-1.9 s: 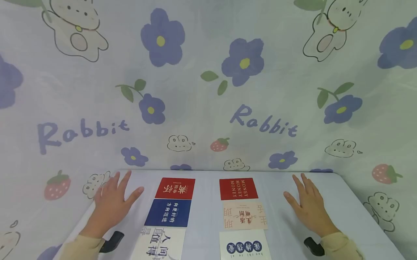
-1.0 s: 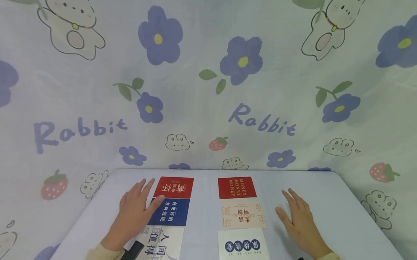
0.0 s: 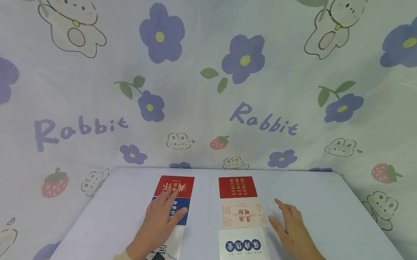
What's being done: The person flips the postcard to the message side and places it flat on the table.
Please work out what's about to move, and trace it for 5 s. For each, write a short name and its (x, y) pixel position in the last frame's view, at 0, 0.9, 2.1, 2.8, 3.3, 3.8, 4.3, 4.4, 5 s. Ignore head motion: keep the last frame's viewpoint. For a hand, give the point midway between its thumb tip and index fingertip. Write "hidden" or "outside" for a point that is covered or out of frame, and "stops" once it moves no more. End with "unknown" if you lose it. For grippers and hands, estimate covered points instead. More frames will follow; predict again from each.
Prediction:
left hand: (175, 201) (203, 219) (215, 236) (219, 247) (220, 253) (218, 252) (217, 251) (216, 249) (213, 241)
right hand: (266, 210) (258, 225) (258, 235) (256, 237) (254, 242) (257, 242) (258, 243) (258, 243) (260, 239)

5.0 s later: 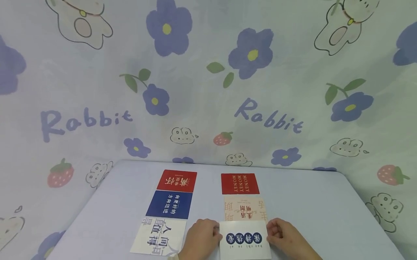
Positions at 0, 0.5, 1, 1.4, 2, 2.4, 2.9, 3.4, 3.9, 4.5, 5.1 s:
white postcard with four blue circles: (244, 239) (245, 236) (245, 234) (244, 233) (244, 231) (244, 230) (244, 229) (245, 229) (246, 229) (246, 228) (246, 232)
left hand: (215, 236) (214, 233) (214, 229) (214, 228) (214, 227) (214, 226) (214, 225) (215, 227) (218, 229) (217, 232) (215, 235)
right hand: (261, 236) (262, 232) (262, 230) (262, 229) (262, 228) (263, 228) (262, 229) (263, 228) (264, 227) (265, 233) (266, 237)

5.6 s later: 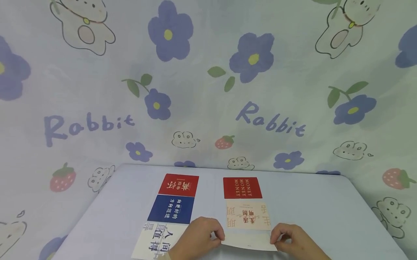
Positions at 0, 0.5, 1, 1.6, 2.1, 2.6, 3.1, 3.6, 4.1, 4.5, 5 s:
white postcard with four blue circles: (249, 240) (249, 241) (248, 245) stops
left hand: (217, 242) (217, 247) (218, 252) (217, 254) (218, 255) (218, 257) (218, 258) (218, 256) (217, 253) (216, 252) (208, 253)
right hand: (268, 246) (268, 250) (266, 253) (264, 255) (263, 255) (262, 256) (262, 256) (262, 253) (256, 254) (242, 253) (223, 255)

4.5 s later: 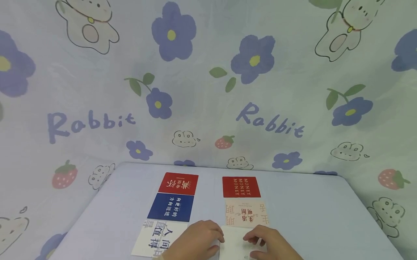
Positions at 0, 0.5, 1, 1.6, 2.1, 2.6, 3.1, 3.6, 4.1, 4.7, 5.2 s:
left hand: (216, 250) (208, 250) (190, 246) (167, 239) (152, 230) (142, 223) (137, 224) (136, 226) (140, 227) (143, 223) (134, 222)
right hand: (240, 251) (223, 252) (208, 248) (192, 247) (184, 244) (179, 238) (178, 236) (177, 239) (177, 239) (175, 239) (175, 235)

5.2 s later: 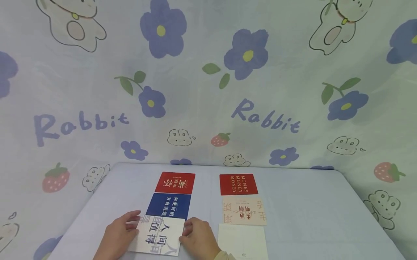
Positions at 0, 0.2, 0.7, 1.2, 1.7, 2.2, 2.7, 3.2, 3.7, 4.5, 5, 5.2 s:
white postcard with large blue characters: (156, 235) (157, 235) (158, 234) (159, 231) (160, 229) (160, 228) (161, 228) (161, 227) stops
right hand: (173, 235) (174, 233) (173, 229) (174, 225) stops

